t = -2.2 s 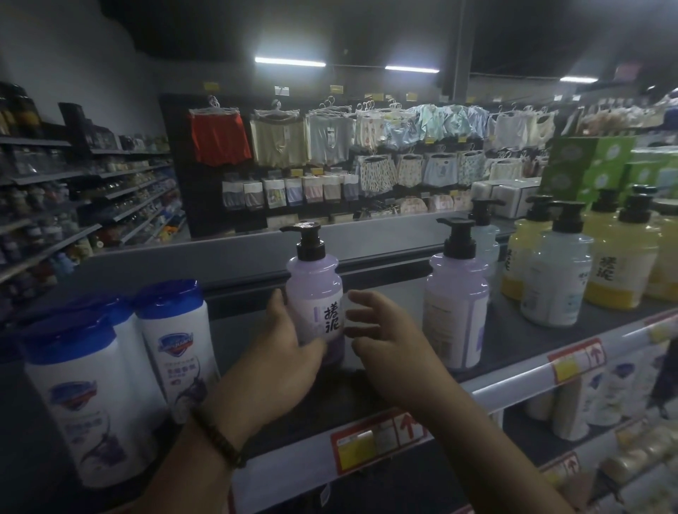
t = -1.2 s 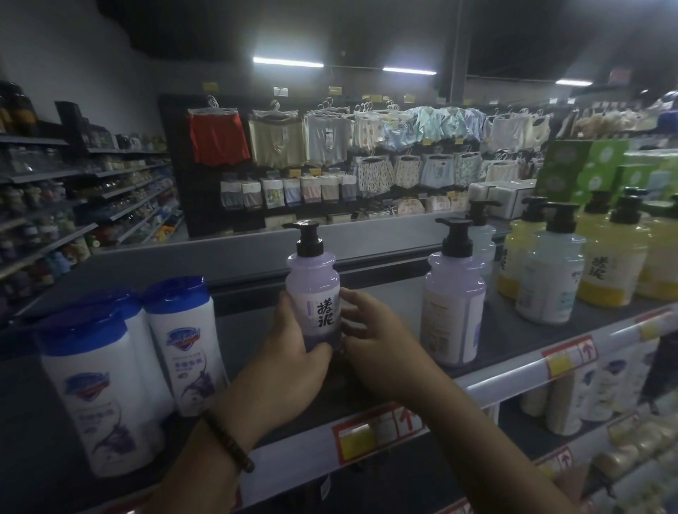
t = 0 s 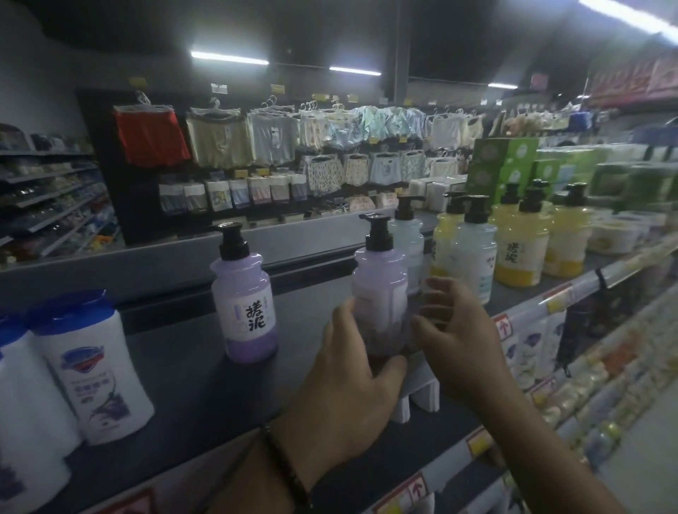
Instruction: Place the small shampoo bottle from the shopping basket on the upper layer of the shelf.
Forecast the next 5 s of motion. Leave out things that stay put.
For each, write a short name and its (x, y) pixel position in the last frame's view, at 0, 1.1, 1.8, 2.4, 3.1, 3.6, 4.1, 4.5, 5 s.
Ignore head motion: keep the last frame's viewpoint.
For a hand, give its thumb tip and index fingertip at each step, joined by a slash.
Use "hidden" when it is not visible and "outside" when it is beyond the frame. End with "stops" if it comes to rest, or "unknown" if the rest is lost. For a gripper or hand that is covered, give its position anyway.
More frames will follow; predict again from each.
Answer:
purple pump bottle: (380, 294) (336, 294) (325, 294) (320, 291) (310, 289) (302, 287) stops
left hand: (404, 349)/(367, 284) (336, 323)/(320, 271) (357, 338)/(328, 281) (362, 345)/(326, 287) (350, 343)/(313, 286) (328, 341)/(301, 287) (326, 342)/(284, 279) (330, 336)/(319, 300) (374, 344)/(370, 312)
right hand: (410, 316)/(423, 279) (380, 322)/(370, 289) (371, 329)/(349, 285) (344, 321)/(340, 265) (341, 324)/(322, 280) (335, 325)/(309, 280) (329, 329)/(305, 283) (337, 320)/(333, 294) (376, 326)/(370, 306)

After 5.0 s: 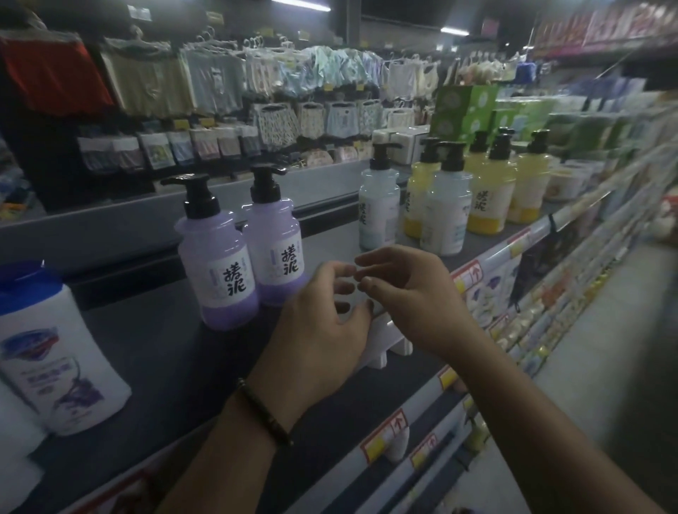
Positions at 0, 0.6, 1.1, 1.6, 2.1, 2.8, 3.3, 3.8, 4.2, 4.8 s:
light blue pump bottle: (379, 206) (379, 206) (379, 206) (379, 206) (379, 206) (379, 206) (375, 218) (383, 221) (367, 221) (375, 218)
light blue pump bottle: (446, 207) (446, 207) (446, 207) (446, 207) (446, 207) (450, 208) (445, 209) (425, 210) (413, 211) (411, 209)
left hand: (368, 298)/(361, 266) (430, 269)/(414, 238) (449, 272)/(441, 237) (439, 281)/(441, 235) (437, 244)/(419, 214) (420, 215)/(377, 211) (400, 237)/(363, 206) (415, 238)/(369, 207) (381, 242)/(351, 217) (405, 236)/(360, 212)
right hand: (364, 280)/(358, 260) (420, 262)/(410, 248) (449, 265)/(438, 253) (456, 279)/(446, 261) (484, 228)/(494, 211) (452, 233)/(459, 196) (442, 234)/(456, 199) (420, 238)/(426, 207) (419, 238)/(414, 209) (406, 236)/(413, 207)

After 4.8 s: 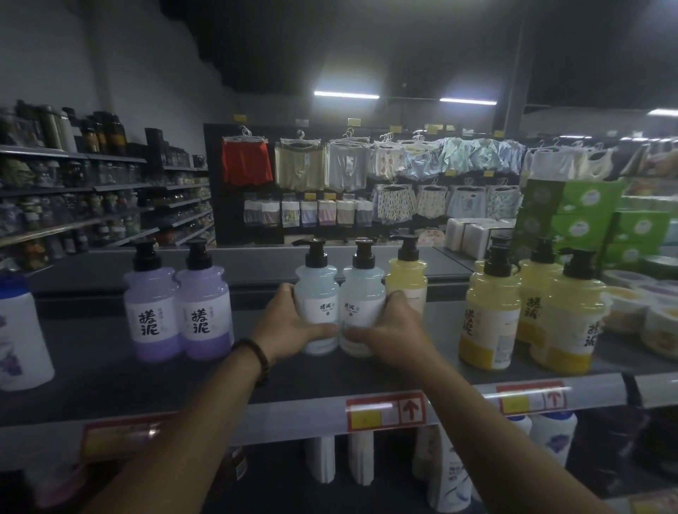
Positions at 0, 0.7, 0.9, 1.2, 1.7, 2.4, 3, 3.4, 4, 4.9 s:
yellow pump bottle: (490, 316) (490, 316) (490, 316) (490, 316) (490, 316) (490, 316) (490, 316) (490, 316) (493, 310) (514, 314)
left hand: (339, 332)/(308, 295) (331, 330)/(315, 291) (320, 332)/(314, 290) (336, 332)/(312, 294) (332, 329)/(311, 293) (331, 335)/(311, 289) (356, 308)/(329, 268) (465, 330)/(461, 302) (494, 351)/(492, 306) (527, 355)/(514, 311)
right hand: (344, 333)/(376, 304) (341, 340)/(372, 305) (342, 341)/(367, 304) (357, 340)/(374, 300) (356, 342)/(372, 299) (353, 338)/(375, 308) (395, 320)/(415, 299) (484, 328)/(509, 320) (510, 357)/(506, 322) (527, 370)/(521, 336)

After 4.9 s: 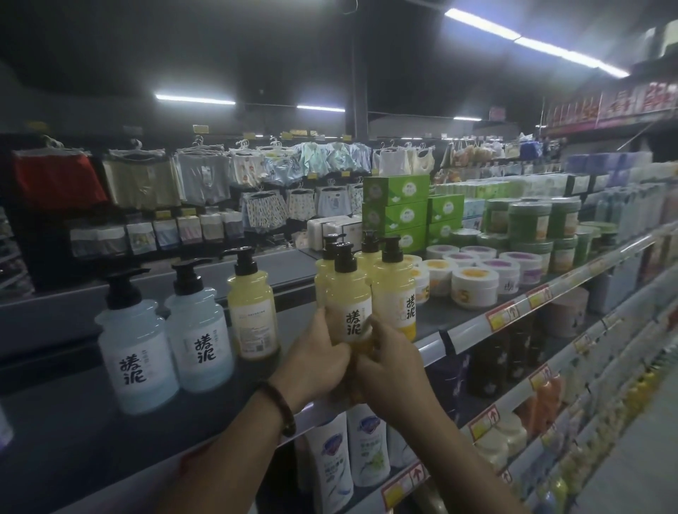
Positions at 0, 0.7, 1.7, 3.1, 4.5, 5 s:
yellow pump bottle: (253, 311) (253, 311) (252, 306) (277, 306) (284, 313) (284, 312)
left hand: (361, 342)/(348, 304) (360, 346)/(352, 302) (304, 341)/(262, 307) (284, 346)/(264, 294) (288, 354)/(283, 315) (288, 359)/(281, 314)
right hand: (361, 357)/(356, 326) (367, 351)/(373, 315) (308, 333)/(303, 303) (283, 355)/(275, 332) (300, 356)/(298, 314) (297, 351)/(290, 316)

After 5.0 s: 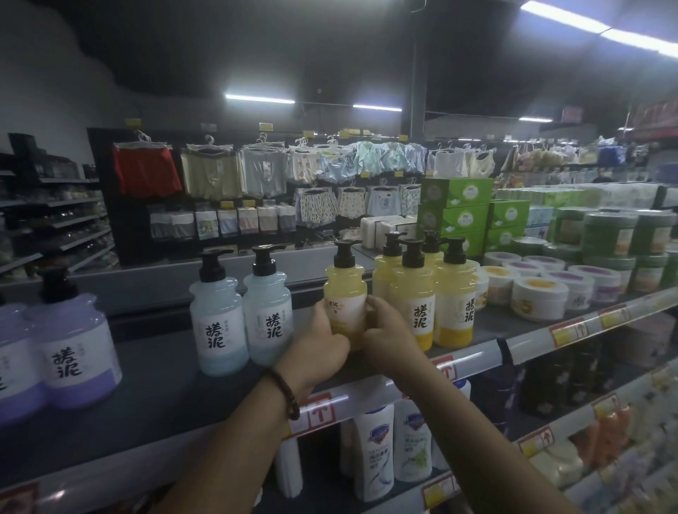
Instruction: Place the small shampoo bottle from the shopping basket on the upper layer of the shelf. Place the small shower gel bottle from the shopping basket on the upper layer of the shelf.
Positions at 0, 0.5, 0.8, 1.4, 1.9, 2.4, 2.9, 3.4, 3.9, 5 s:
yellow pump bottle: (345, 301) (353, 304) (353, 305) (361, 307) (367, 307) (370, 306) (370, 309) (372, 309) (381, 311) (381, 311)
left hand: (347, 345)/(342, 303) (352, 341)/(349, 296) (361, 344)/(341, 301) (360, 350)/(349, 300) (369, 352)/(357, 300) (374, 352)/(359, 300) (380, 362)/(357, 301) (389, 340)/(350, 294) (328, 376)/(333, 352) outside
right hand: (355, 339)/(350, 306) (374, 355)/(370, 308) (376, 357)/(367, 317) (387, 361)/(381, 317) (393, 362)/(387, 316) (395, 359)/(388, 315) (390, 370)/(389, 318) (393, 356)/(393, 316) (362, 384)/(353, 368) outside

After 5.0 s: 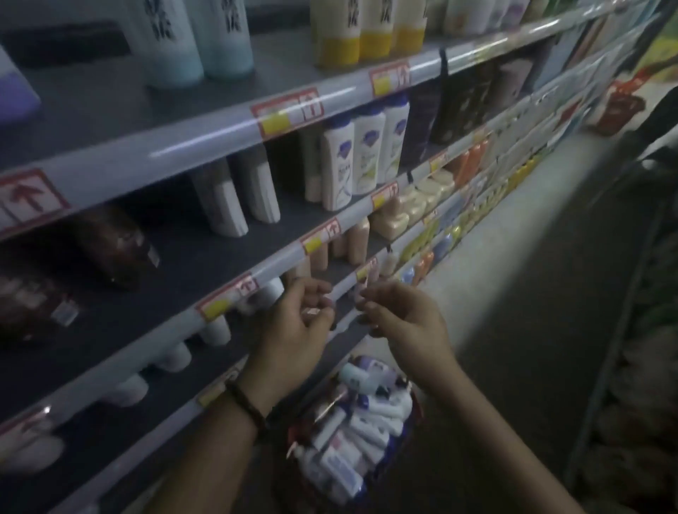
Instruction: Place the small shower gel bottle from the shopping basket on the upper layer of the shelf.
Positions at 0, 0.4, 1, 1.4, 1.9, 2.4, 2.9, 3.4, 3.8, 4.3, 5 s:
small white bottle with blue cap: (341, 469) (341, 469) (341, 469) (341, 469) (348, 481) (349, 483) (352, 471) (359, 440) (339, 415) (300, 395) (143, 347)
left hand: (329, 308)/(330, 291) (331, 383)/(337, 371) (318, 469)/(323, 463) (312, 489)/(317, 478) (333, 482)/(348, 462) (340, 485)/(355, 469) (346, 481)/(356, 459) (354, 447)/(364, 427) (331, 411)/(345, 401) (281, 388)/(301, 364) (134, 386)/(135, 314)
right hand: (370, 303)/(364, 296) (395, 384)/(390, 378) (380, 482)/(382, 477) outside/(357, 511) (346, 501)/(367, 491) (349, 495)/(370, 486) (355, 490)/(377, 472) (353, 459)/(368, 438) (335, 447)/(351, 411) (311, 421)/(327, 378) (177, 366)/(178, 311)

